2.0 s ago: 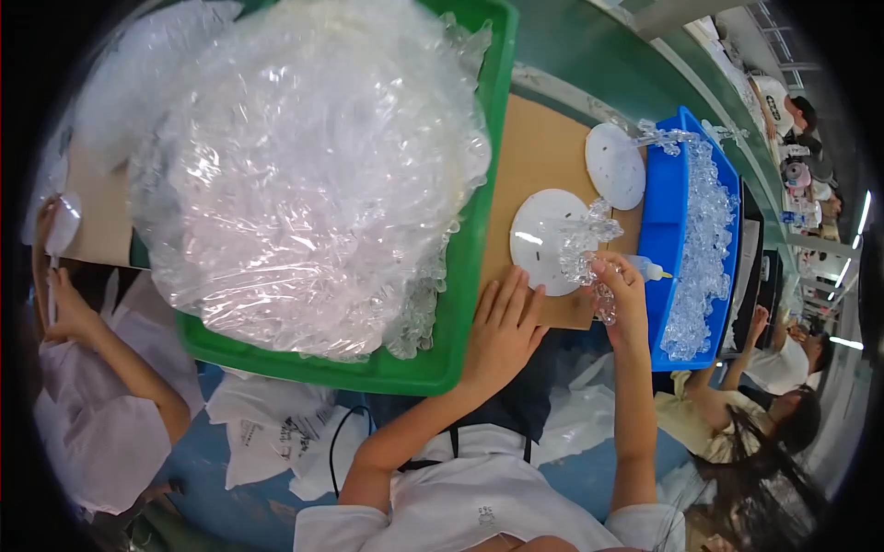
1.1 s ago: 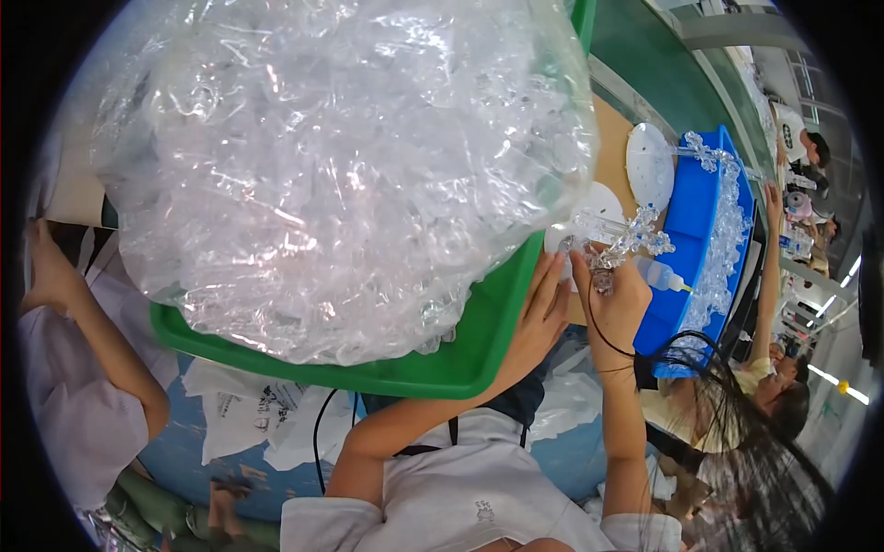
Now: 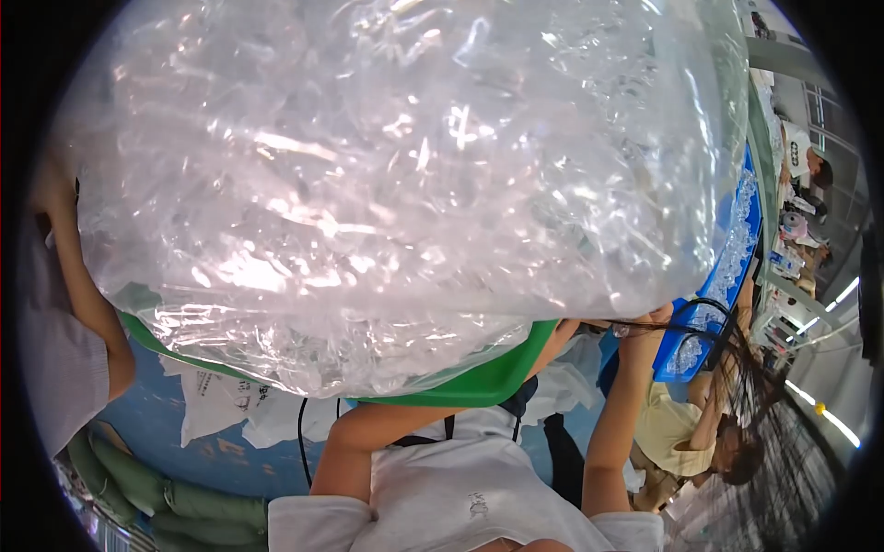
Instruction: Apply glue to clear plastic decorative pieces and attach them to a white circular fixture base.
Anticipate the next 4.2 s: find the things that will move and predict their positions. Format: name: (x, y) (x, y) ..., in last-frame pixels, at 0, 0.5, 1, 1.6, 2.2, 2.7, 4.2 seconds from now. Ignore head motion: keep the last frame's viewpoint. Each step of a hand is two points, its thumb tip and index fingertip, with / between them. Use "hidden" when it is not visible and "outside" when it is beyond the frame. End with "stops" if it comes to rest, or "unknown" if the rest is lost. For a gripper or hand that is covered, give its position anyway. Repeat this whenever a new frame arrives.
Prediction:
small glue bottle with yellow nozzle: (677, 286) (677, 286) (677, 286) (677, 286) (677, 286) (677, 286) (627, 345)
clear plastic decorative piece: hidden (628, 295) (626, 276) (615, 268) (603, 265) (599, 266) (615, 251)
left hand: (565, 318)/(582, 284) (547, 312)/(570, 283) (567, 314)/(586, 283) (557, 322)/(576, 281) (553, 315)/(573, 276) (539, 314)/(566, 274) (538, 308)/(572, 270)
right hand: (631, 282)/(631, 264) (604, 275)/(618, 263) (597, 271)/(618, 256) (615, 277)/(632, 271) (608, 269)/(620, 259) (605, 271)/(612, 263) (569, 339)/(602, 311)

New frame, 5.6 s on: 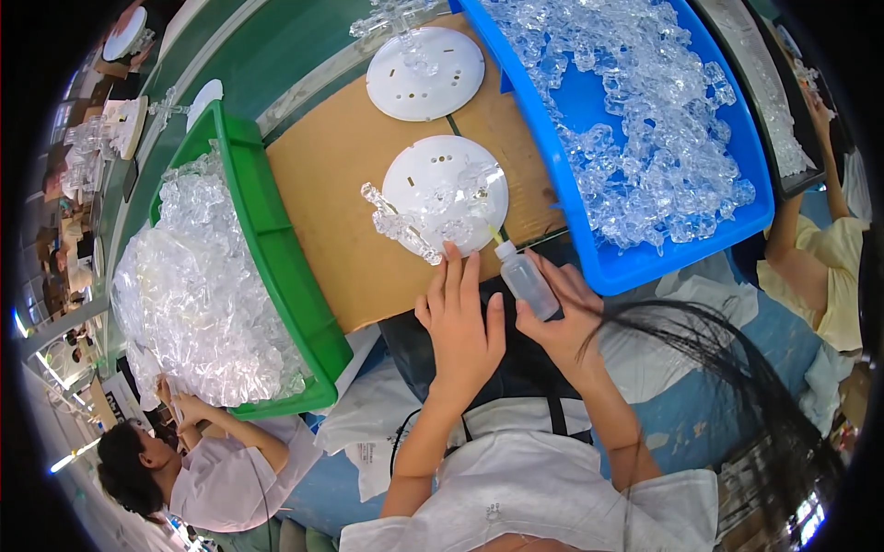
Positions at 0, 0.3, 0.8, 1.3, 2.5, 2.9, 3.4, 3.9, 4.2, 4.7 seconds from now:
white round base with clear cross: (445, 195) (445, 197) (446, 195) (444, 195) (434, 195) (434, 195) (416, 200) (213, 73) (248, 19) (248, 19)
white round base with clear cross: (204, 103) (204, 103) (204, 103) (204, 103) (204, 103) (204, 103) (204, 103) (204, 103) (204, 103) outside
small glue bottle with yellow nozzle: (526, 282) (517, 295) (512, 299) (499, 305) (520, 212) stops
left hand: (494, 298)/(469, 255) (456, 300)/(441, 254) (474, 294)/(453, 245) (475, 292)/(456, 246) (435, 298)/(416, 262) (429, 286)/(406, 251) unknown
right hand: (526, 303)/(534, 255) (518, 319)/(524, 267) (519, 321)/(521, 268) (509, 327)/(513, 276) (514, 221)/(552, 199) (521, 229)/(561, 204) (406, 241)/(419, 201) (232, 40)/(241, 21) outside unknown

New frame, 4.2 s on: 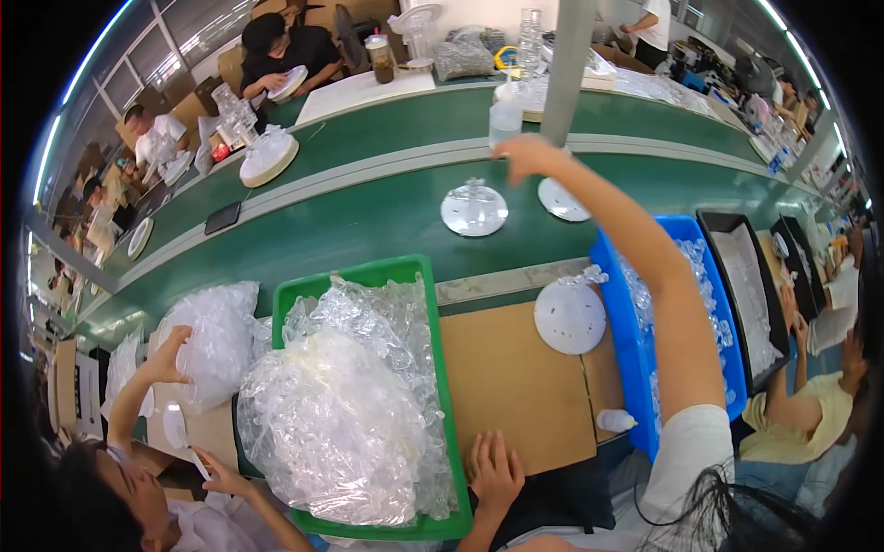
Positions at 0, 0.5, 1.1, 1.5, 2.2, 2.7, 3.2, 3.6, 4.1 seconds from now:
white round base with clear cross: (564, 200) (562, 162) (524, 409) (524, 409) (524, 409) (524, 409) (524, 409) (535, 402) (521, 405)
clear plastic decorative piece: hidden hidden hidden (422, 274) (550, 458) (540, 431) (527, 425) (530, 426) (521, 427)
left hand: (508, 454)/(491, 434) (516, 447)/(502, 428) (530, 445)/(516, 417) (531, 449)/(520, 423) (535, 474)/(528, 445) (531, 462)/(516, 443) (528, 463)/(519, 440) (535, 461)/(522, 435) (521, 460)/(508, 437)
right hand: (508, 189)/(489, 163) (598, 141)/(587, 134) (366, 301)/(339, 287) (422, 298)/(404, 274) (564, 456)/(562, 446) (542, 440)/(548, 422) (528, 435)/(537, 420) (530, 435)/(538, 415) (650, 385)/(647, 368)

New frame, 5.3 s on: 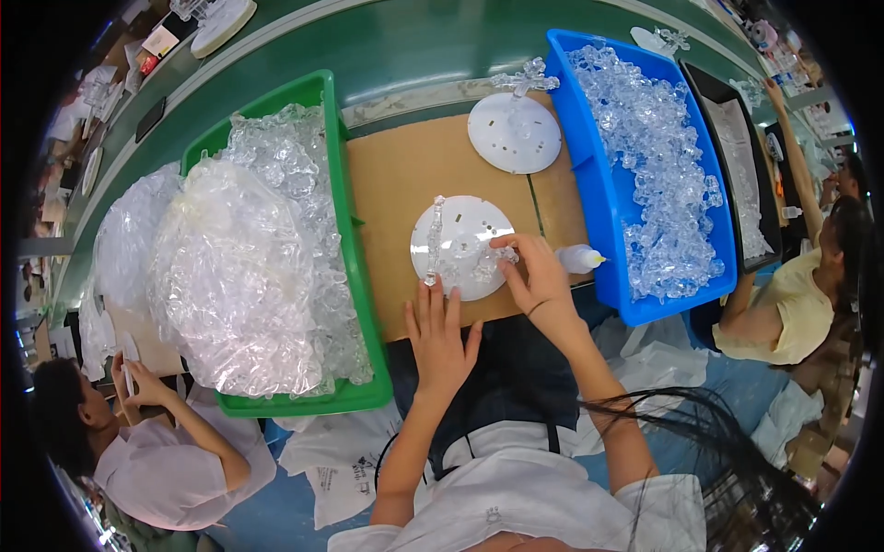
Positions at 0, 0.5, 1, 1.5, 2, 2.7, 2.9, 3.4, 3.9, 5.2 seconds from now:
white round base with clear cross: (463, 247) (463, 247) (467, 246) (461, 244) (455, 243) (454, 238) (460, 232) (479, 218) (483, 215) (476, 216)
small glue bottle with yellow nozzle: (579, 258) (579, 258) (579, 258) (579, 258) (546, 306) (543, 296) (546, 295) (559, 282) (554, 277) (549, 296)
small clear plastic ornament: (497, 258) (504, 253) (500, 259) (504, 207) stops
left hand: (476, 322)/(456, 286) (491, 324)/(473, 285) (498, 326)/(485, 285) (491, 323)/(478, 282) (487, 319)/(470, 278) (490, 311)/(470, 272) (496, 304)/(478, 263) (528, 296)/(500, 254) (531, 298)/(504, 262) (490, 293)/(484, 254)
right hand: (507, 261)/(501, 245) (509, 263)/(504, 247) (510, 272)/(508, 249) (552, 282)/(590, 264) (533, 328)/(549, 305) (523, 322)/(538, 301) (526, 321)/(540, 301) (534, 309)/(550, 293) (534, 302)/(548, 288) (530, 325)/(544, 307)

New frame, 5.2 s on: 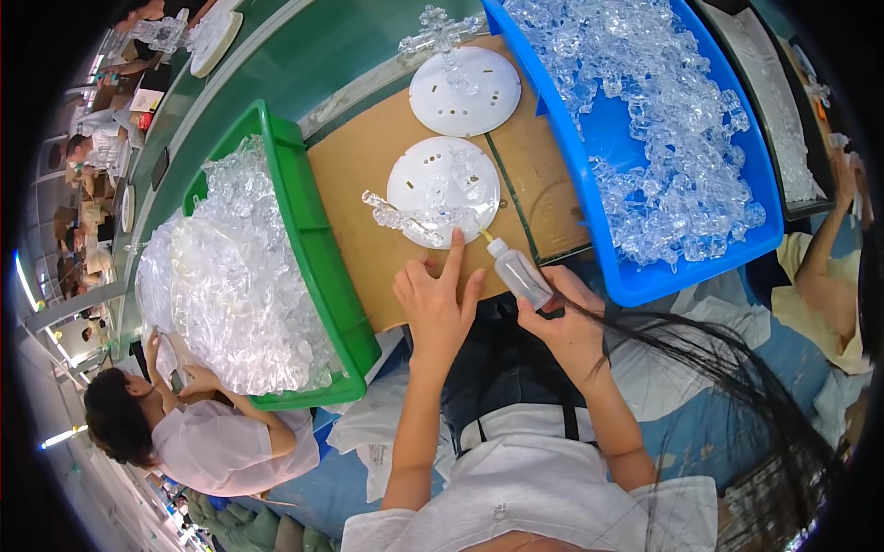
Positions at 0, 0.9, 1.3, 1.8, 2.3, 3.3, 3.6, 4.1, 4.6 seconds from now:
white round base with clear cross: (443, 192) (446, 190) (448, 190) (439, 204) (439, 204) (262, 117) (318, 18) (299, 15) (299, 15)
white round base with clear cross: (464, 91) (464, 91) (464, 91) (464, 91) (464, 91) (464, 91) (464, 91) (474, 97) (427, 172)
small glue bottle with yellow nozzle: (521, 275) (506, 281) (526, 275) (524, 185) (514, 188) stops
left hand: (478, 271)/(459, 231) (461, 279)/(446, 242) (462, 276)/(446, 240) (442, 285)/(430, 254) unknown
right hand: (522, 303)/(538, 280) (512, 306)/(529, 286) (531, 301)/(542, 271) (515, 203)/(548, 173) (514, 259)/(489, 221) (277, 82)/(283, 54) outside (492, 45)/(474, 48) (296, 159)/(281, 150)

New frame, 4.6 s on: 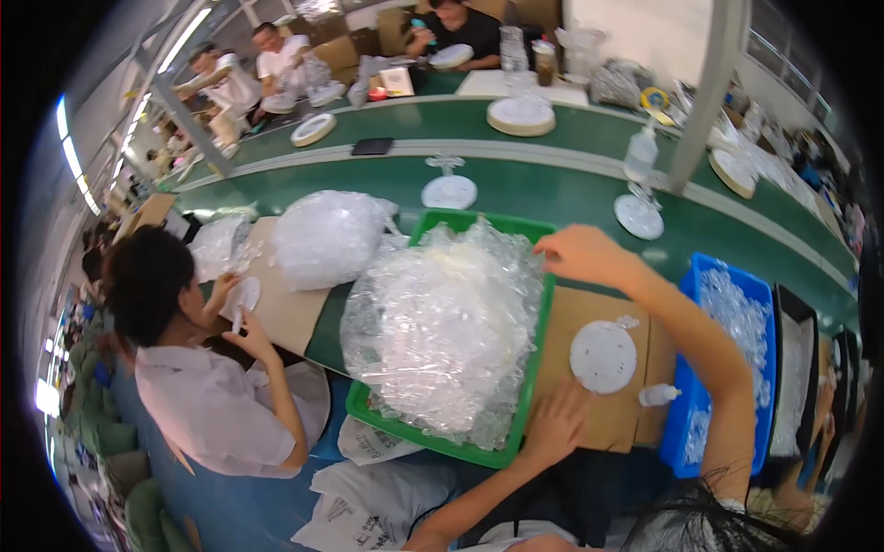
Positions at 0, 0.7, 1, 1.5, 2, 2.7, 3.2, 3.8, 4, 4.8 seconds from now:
white round base with clear cross: (602, 356) (575, 368) (584, 372) stops
white round base with clear cross: (449, 193) (449, 193) (449, 193) (449, 193) (449, 193) (449, 193) (449, 193) (449, 193) (633, 213) (615, 301)
clear plastic decorative piece: (536, 257) (577, 313) (591, 412) (582, 403) (605, 394) (578, 385) (580, 380) hidden hidden hidden
left hand: (578, 420)/(581, 390) (565, 429)/(570, 402) (566, 433)/(571, 409) (570, 420)/(564, 396) (581, 442)/(578, 412) (580, 445)/(581, 417) (588, 438)/(585, 408) (583, 442)/(575, 415) (573, 442)/(568, 417) (567, 429)/(565, 406)
right hand: (554, 287)/(544, 268) (569, 326)/(566, 297) (586, 421)/(581, 394) (588, 413)/(595, 397) (620, 392)/(614, 387) (577, 392)/(589, 387) (577, 387)/(589, 383) (642, 191)/(636, 171) (633, 194)/(631, 186) (710, 344)/(720, 330)

